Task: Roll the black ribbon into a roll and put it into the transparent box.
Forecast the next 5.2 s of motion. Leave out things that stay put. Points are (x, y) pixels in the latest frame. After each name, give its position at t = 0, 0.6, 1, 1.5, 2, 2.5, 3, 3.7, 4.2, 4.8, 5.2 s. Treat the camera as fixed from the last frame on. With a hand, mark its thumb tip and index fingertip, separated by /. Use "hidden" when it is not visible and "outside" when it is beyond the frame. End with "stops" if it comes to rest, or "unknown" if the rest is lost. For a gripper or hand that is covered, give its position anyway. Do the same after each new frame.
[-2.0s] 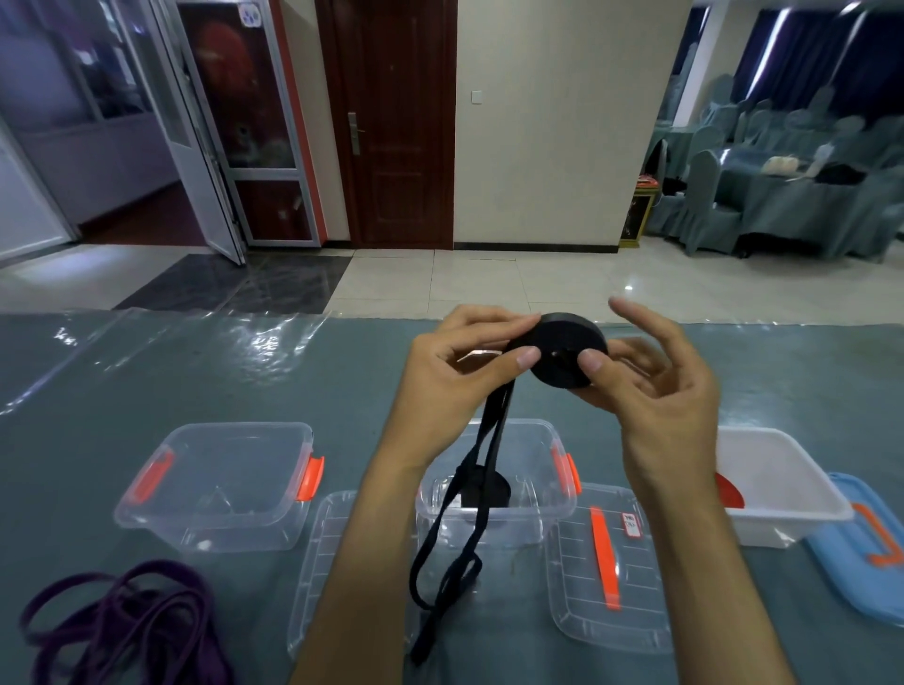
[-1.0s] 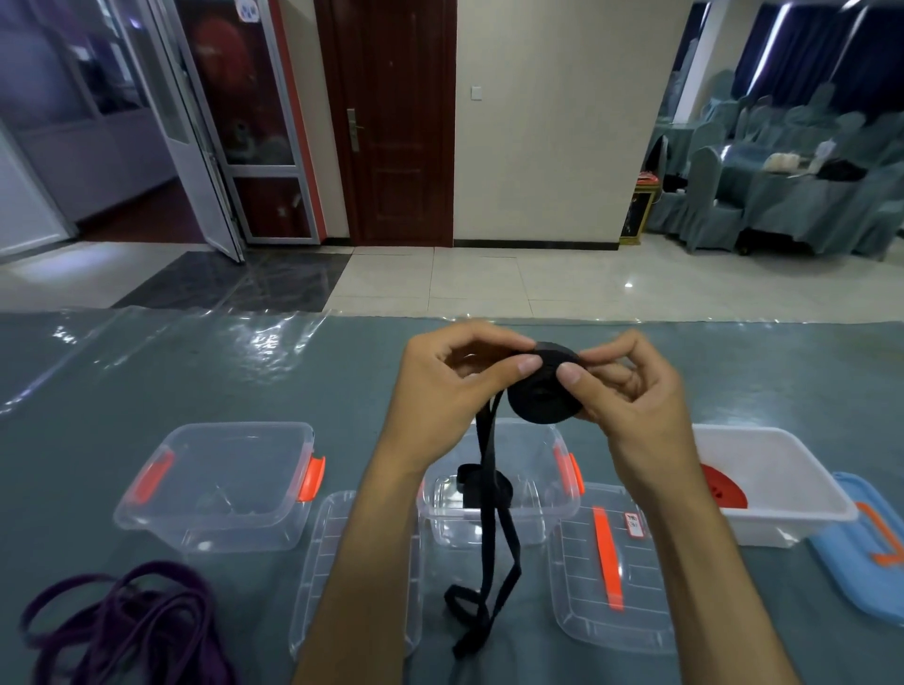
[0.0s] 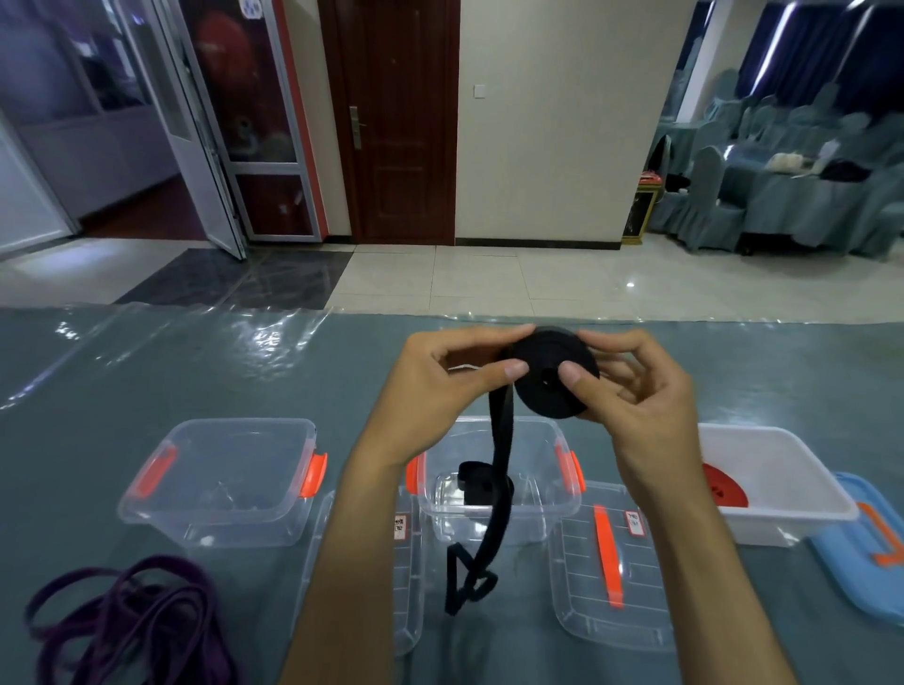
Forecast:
black ribbon: (551, 373) (536, 388) (533, 386) (525, 363) (530, 377) (526, 392) (522, 391) (526, 396) (524, 400) (544, 398) (572, 398)
left hand: (521, 365)/(529, 325) (514, 368)/(521, 348) (513, 371)/(514, 350) (506, 346)/(499, 307) (502, 362)/(514, 329) (506, 364)/(513, 368) (499, 371)/(498, 354) (504, 384)/(501, 374) (498, 397)/(476, 374) (465, 535)/(474, 509) (457, 505)/(460, 509)
right hand: (567, 369)/(584, 341) (537, 384)/(559, 349) (559, 370)/(567, 358) (549, 353)/(565, 308) (552, 366)/(558, 342) (540, 382)/(543, 361) (537, 368)/(555, 354) (526, 377)/(528, 348) (519, 381)/(518, 351) (537, 377)/(538, 350) (572, 374)/(576, 349)

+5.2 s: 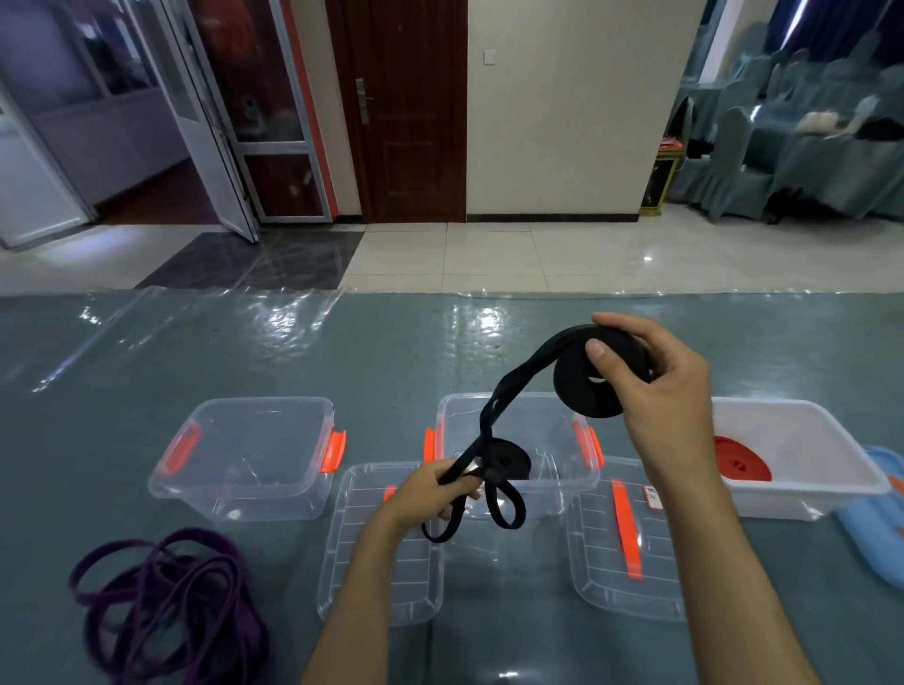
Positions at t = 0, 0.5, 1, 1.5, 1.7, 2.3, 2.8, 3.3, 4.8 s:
black ribbon: (593, 371) (630, 371) (650, 372) (638, 370) (629, 370) (655, 372) (647, 377) (663, 379) (576, 384)
left hand: (476, 480)/(479, 483) (471, 508)/(473, 499) (443, 518)/(437, 513) (406, 434)/(412, 431) (397, 426)/(417, 422) (391, 481)/(378, 480) (381, 435)/(378, 464) (396, 507)/(379, 496) (525, 401)/(522, 368)
right hand: (595, 347)/(599, 320) (640, 341)/(647, 318) (666, 340)/(675, 317) (653, 340)/(662, 317) (643, 340)/(651, 318) (674, 343)/(685, 321) (664, 348)/(675, 327) (684, 352)/(697, 331) (571, 363)/(571, 339)

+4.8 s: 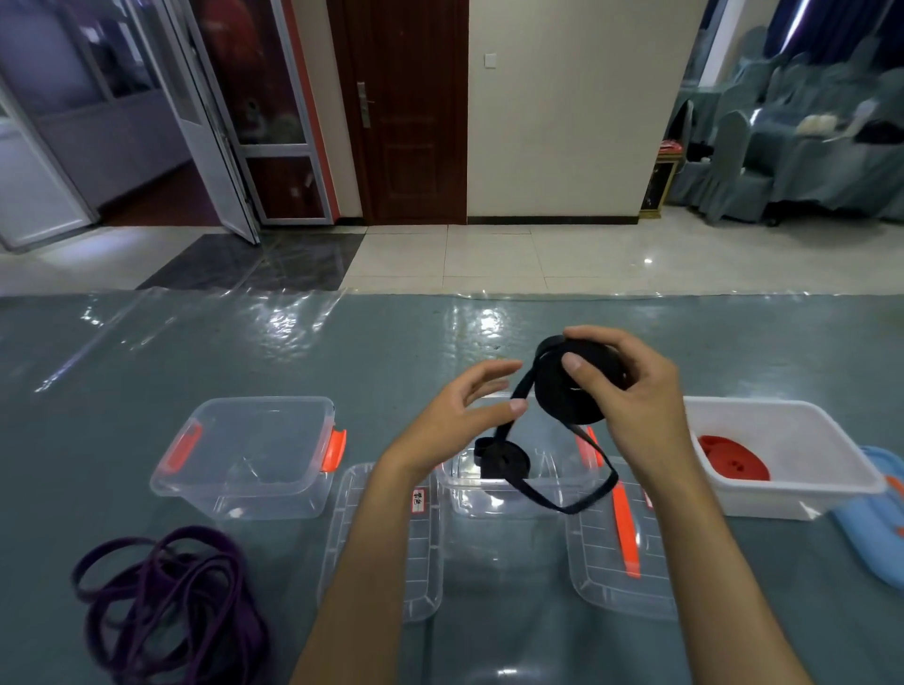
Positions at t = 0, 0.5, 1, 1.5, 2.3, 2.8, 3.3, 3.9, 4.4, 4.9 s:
black ribbon: (573, 381) (567, 376) (574, 375) (553, 378) (544, 376) (541, 387) (528, 380) (523, 413) stops
left hand: (523, 398)/(520, 366) (528, 397)/(521, 372) (538, 376)/(542, 351) (536, 382)/(527, 335) (511, 366)/(512, 322) (520, 354)/(516, 332) (492, 363)/(499, 332) (511, 381)/(506, 356) (495, 387)/(506, 357) (491, 393)/(505, 361)
right hand: (568, 360)/(568, 336) (567, 357)/(567, 326) (576, 351)/(575, 319) (573, 345)/(572, 321) (566, 359)/(571, 330) (555, 381)/(562, 329) (546, 385)/(548, 327) (535, 401)/(554, 372) (524, 404)/(525, 348) (525, 405)/(541, 372)

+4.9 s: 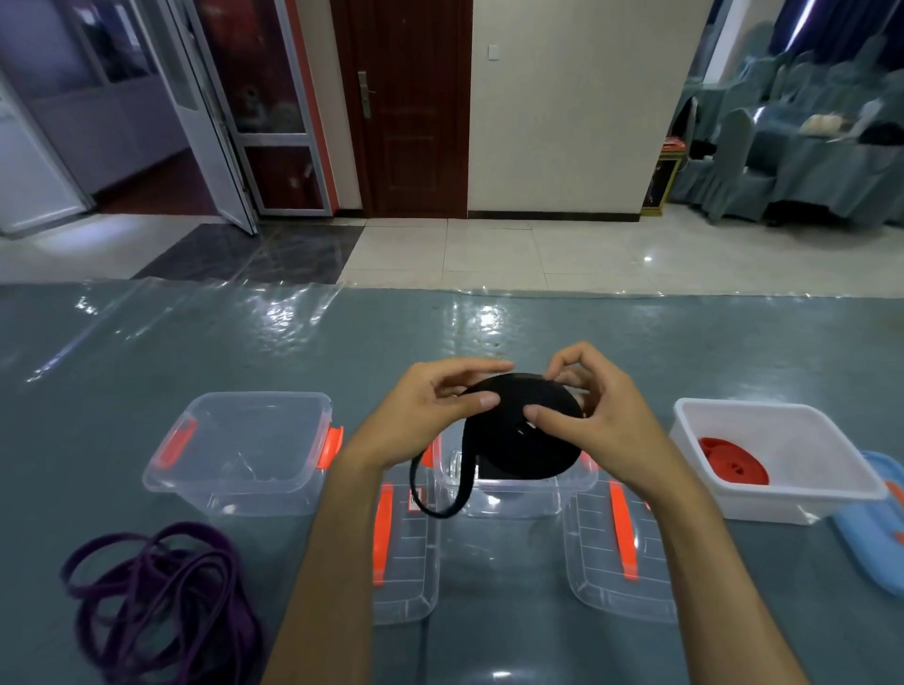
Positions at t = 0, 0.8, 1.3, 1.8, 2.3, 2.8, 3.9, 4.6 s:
black ribbon: (525, 425) (530, 425) (541, 410) (548, 426) (565, 467) (556, 493) (572, 465) (527, 429)
left hand: (493, 396)/(508, 364) (480, 389)/(475, 371) (429, 358)/(435, 362) (456, 375)/(452, 348) (546, 422)/(534, 413) (519, 460)/(513, 437) (531, 453)/(527, 446) (503, 423)/(492, 409)
right hand: (528, 409)/(545, 376) (518, 393)/(518, 368) (536, 378)/(539, 354) (541, 399)/(538, 371) (558, 431)/(551, 400) (562, 456)/(555, 438) (591, 439)/(608, 433) (549, 415)/(561, 409)

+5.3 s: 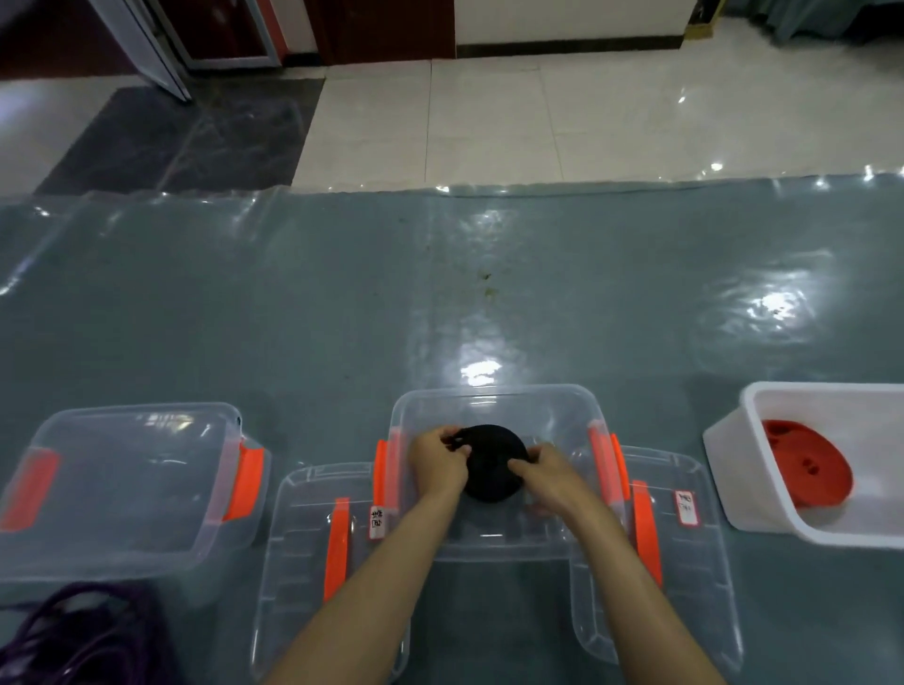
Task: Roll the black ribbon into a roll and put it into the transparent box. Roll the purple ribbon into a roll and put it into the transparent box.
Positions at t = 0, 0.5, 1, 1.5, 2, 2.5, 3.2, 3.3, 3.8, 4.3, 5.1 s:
purple ribbon: (85, 643) (85, 643) (85, 643) (85, 643) (85, 643) (141, 682) outside outside outside outside outside
left hand: (463, 452)/(459, 434) (472, 456)/(467, 438) (428, 681)/(429, 657) outside outside outside outside outside outside outside unknown
right hand: (511, 462)/(514, 467) (528, 485)/(526, 452) outside/(582, 684) outside outside outside outside outside outside outside unknown

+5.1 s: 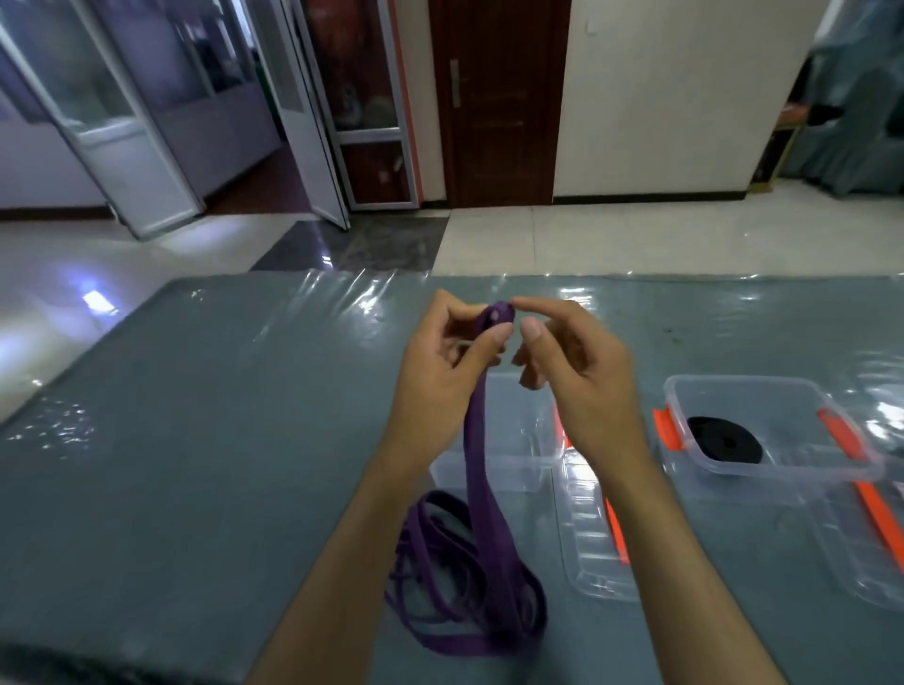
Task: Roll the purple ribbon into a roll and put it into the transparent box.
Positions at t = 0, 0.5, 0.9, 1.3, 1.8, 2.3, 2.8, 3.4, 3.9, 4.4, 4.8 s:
purple ribbon: (477, 551) (495, 539) (506, 533) (503, 514) (516, 502) (522, 491) (526, 488) (516, 506) (506, 529) (504, 536) (512, 513)
left hand: (505, 320)/(489, 315) (524, 379)/(528, 338) (527, 399)/(507, 389) (526, 381)/(515, 352) (544, 365)/(534, 348) (554, 372)/(543, 336) (547, 360)/(552, 330) (543, 351)/(525, 321) (550, 383)/(553, 353) (551, 385)/(559, 355) (551, 359)/(544, 325)
right hand: (528, 321)/(516, 303) (546, 350)/(545, 340) (547, 372)/(547, 364) (546, 362)/(546, 370) (556, 361)/(559, 372) (554, 365)/(538, 372) (558, 340)/(552, 327) (560, 368)/(563, 351) (574, 395)/(581, 389) (584, 387)/(598, 390) (578, 360)/(592, 351)

